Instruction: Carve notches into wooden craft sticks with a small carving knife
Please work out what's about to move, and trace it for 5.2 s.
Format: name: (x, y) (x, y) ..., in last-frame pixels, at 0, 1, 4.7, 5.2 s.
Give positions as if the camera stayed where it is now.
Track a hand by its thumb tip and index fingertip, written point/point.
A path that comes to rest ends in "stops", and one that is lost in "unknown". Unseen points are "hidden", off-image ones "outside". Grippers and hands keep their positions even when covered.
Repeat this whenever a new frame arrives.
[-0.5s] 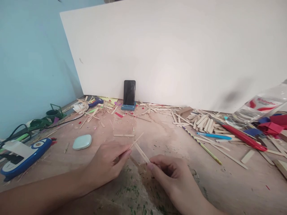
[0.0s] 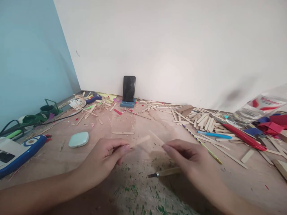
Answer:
wooden craft stick with a slot: (158, 139) (161, 148) stops
wooden craft stick: (137, 142) (147, 192) (147, 194) (147, 187)
wooden-handled carving knife: (170, 171) (176, 161) hidden (166, 175)
left hand: (132, 146)/(123, 164) (136, 185)/(138, 203) (134, 179)/(134, 198) (136, 178)/(135, 192)
right hand: (158, 146)/(160, 158) (176, 161)/(174, 159) unknown

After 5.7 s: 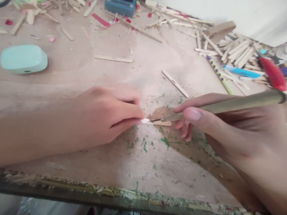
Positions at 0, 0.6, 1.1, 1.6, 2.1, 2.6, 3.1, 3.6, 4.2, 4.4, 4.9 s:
wooden-handled carving knife: (217, 108) (217, 111) (211, 107) (204, 107) (201, 108) (208, 111) (205, 110) (210, 112) (209, 112) (212, 112) (231, 108)
left hand: (141, 113)/(137, 125) (143, 114)/(135, 127) (136, 112)/(127, 130) (133, 111)/(126, 130) (132, 111)/(129, 130) (128, 112)/(126, 132) (130, 113)/(126, 132) (131, 112)/(132, 127) (130, 111)/(125, 131) (137, 115)/(131, 129) (137, 118)/(136, 128)
right hand: (179, 107)/(179, 114) (174, 108)/(175, 118) (175, 108)/(174, 119) (169, 106)/(175, 122) (169, 102)/(173, 121) (170, 110)/(174, 121) (169, 105)/(172, 122) (174, 106)/(174, 122) (180, 112)/(176, 116) (182, 110)/(179, 119) (205, 116)/(189, 114)

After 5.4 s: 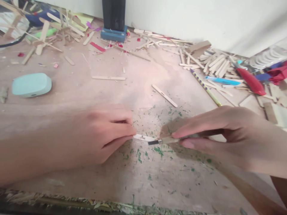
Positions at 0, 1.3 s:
wooden-handled carving knife: (191, 137) (182, 141)
left hand: (130, 129)/(129, 143) (123, 125)/(125, 144)
right hand: (176, 146)/(170, 143) (161, 142)/(178, 159)

